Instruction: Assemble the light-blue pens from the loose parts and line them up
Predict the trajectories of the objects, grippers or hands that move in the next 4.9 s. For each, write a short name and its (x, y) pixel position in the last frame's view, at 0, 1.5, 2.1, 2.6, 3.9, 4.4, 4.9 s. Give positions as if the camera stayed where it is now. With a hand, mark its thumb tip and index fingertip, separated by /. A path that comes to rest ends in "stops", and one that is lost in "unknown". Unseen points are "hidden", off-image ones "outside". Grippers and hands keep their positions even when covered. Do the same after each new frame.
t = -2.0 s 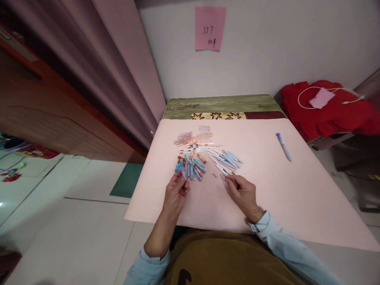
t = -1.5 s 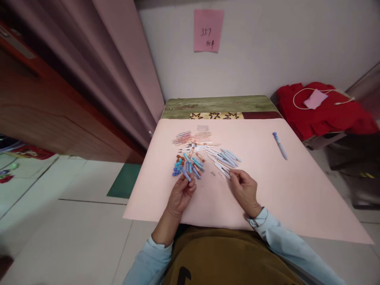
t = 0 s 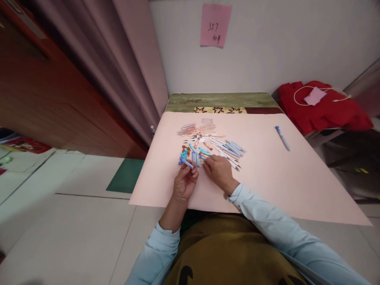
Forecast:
light-blue upper pen barrel: (188, 164) (197, 170) (187, 167) (187, 167) (190, 165) (192, 166) (194, 167)
left hand: (191, 167)/(190, 162) (199, 171)/(199, 170) (188, 167)/(188, 166) (188, 167)/(188, 165) (192, 167)/(191, 165) (195, 167)/(194, 166) (197, 169)/(196, 168)
right hand: (205, 164)/(207, 165) (202, 175)/(204, 170) (204, 164)/(201, 163) (201, 164)/(199, 161) (207, 159)/(207, 162) (204, 167)/(204, 167) (203, 168)/(202, 169)

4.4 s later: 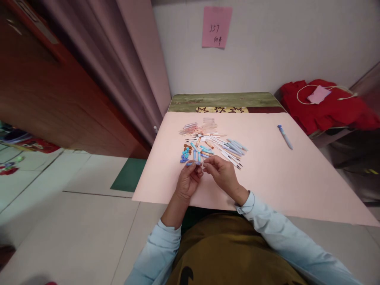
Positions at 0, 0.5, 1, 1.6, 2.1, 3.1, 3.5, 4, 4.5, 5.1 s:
light-blue upper pen barrel: (194, 163) (195, 164) (191, 163) (189, 162) (193, 161) (211, 147) (215, 150) (216, 151) stops
left hand: (196, 164)/(195, 164) (198, 166)/(197, 166) (191, 163)/(192, 163) (188, 163)/(188, 161) (193, 163)/(193, 161) (215, 148)/(212, 147) (220, 150)/(218, 150) (221, 151)/(220, 152) (223, 153)/(222, 154) (222, 153)/(222, 154)
right hand: (204, 164)/(205, 164) (203, 165)/(203, 166) (207, 157)/(207, 162) (202, 165)/(204, 165) (215, 161)/(217, 164) (230, 143)/(228, 142) (224, 152)/(223, 149) (225, 153)/(224, 151) (226, 154)/(226, 152) (225, 154)/(225, 155)

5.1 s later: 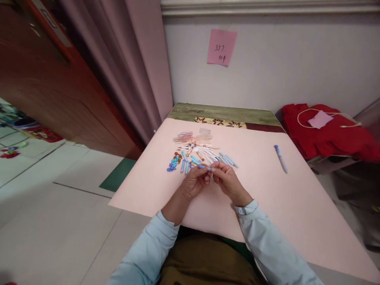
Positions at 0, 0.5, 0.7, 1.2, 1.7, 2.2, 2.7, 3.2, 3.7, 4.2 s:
light-blue upper pen barrel: (204, 166) (207, 166) (206, 167) (208, 167) (210, 166) (213, 169) (209, 166) (210, 168) (214, 164) (211, 167)
right hand: (212, 170)/(212, 171) (213, 168)/(213, 163) (212, 169)/(211, 167) (216, 165)/(214, 162) (214, 164)/(210, 164) (211, 167)/(207, 169) (216, 163)/(214, 162) (213, 166)/(213, 165) (213, 167)/(213, 167) (216, 165)/(215, 165)

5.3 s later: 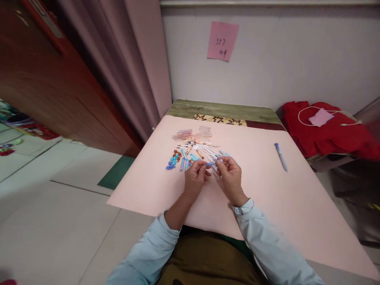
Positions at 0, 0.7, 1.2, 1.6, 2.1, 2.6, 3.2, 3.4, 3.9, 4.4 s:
light-blue upper pen barrel: (211, 164) (206, 164) (198, 159) (196, 158) (194, 157) (197, 162) stops
light-blue tapered lower pen barrel: hidden hidden hidden hidden hidden hidden (226, 164) (225, 164) (230, 157) (232, 169)
pale blue tapered pen barrel: hidden hidden hidden hidden hidden hidden hidden (233, 155) (241, 151) (241, 151)
left hand: (207, 165)/(207, 165) (206, 164)/(204, 161) (194, 159)/(195, 156) (193, 157)/(195, 157) (190, 159)/(191, 157) (194, 160)/(197, 156) (197, 160)/(199, 160) stops
right hand: (218, 161)/(219, 161) (212, 166)/(214, 165) (237, 154)/(235, 157) (230, 160)/(228, 162) (230, 162)/(229, 165) (223, 168)/(222, 171) (226, 166)/(224, 163) (227, 165)/(225, 164) (230, 159)/(230, 158) (225, 173)/(229, 177)

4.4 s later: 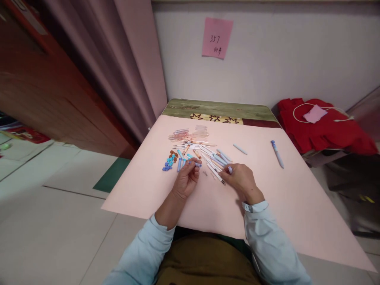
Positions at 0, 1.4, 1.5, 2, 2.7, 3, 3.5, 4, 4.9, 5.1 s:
light-blue tapered lower pen barrel: (230, 169) (228, 170) (233, 169) (224, 172) (214, 161) (223, 158) (227, 168) (227, 168) (214, 161) (214, 162)
white pen refill: hidden (216, 171) (216, 169) (209, 176) (197, 161) (195, 160) (196, 161) (196, 161) (205, 162) (205, 162)
left hand: (195, 162)/(195, 160) (196, 162)/(196, 163) (198, 162)/(197, 164) (202, 165)/(203, 162) (192, 159)/(190, 160) (187, 159)/(184, 160) (188, 159)/(185, 161) (189, 159)/(186, 161) (196, 164)/(195, 159) (195, 162)/(194, 159)
right hand: (223, 173)/(226, 176) (224, 168)/(223, 169) (222, 167)/(220, 168) (209, 175)/(212, 179) (215, 167)/(215, 163) (227, 164)/(225, 167) (224, 167)/(224, 173) (224, 167)/(223, 174) (216, 166)/(217, 165) (216, 166)/(217, 165)

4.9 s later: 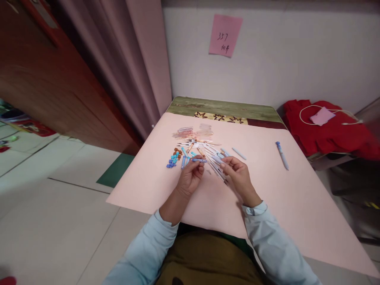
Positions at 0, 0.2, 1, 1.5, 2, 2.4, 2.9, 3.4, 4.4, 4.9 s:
light-blue tapered lower pen barrel: (219, 160) (219, 161) (223, 165) (221, 166) (217, 165) (213, 166) (215, 167) (211, 166) stops
right hand: (221, 164)/(221, 164) (221, 165)/(221, 164) (218, 167)/(219, 164) (218, 168)/(220, 165) (217, 166)/(218, 169) (217, 165)/(217, 176) (216, 170)/(217, 167) (215, 166)/(213, 177) (214, 168)/(215, 177) (212, 170)/(214, 176)

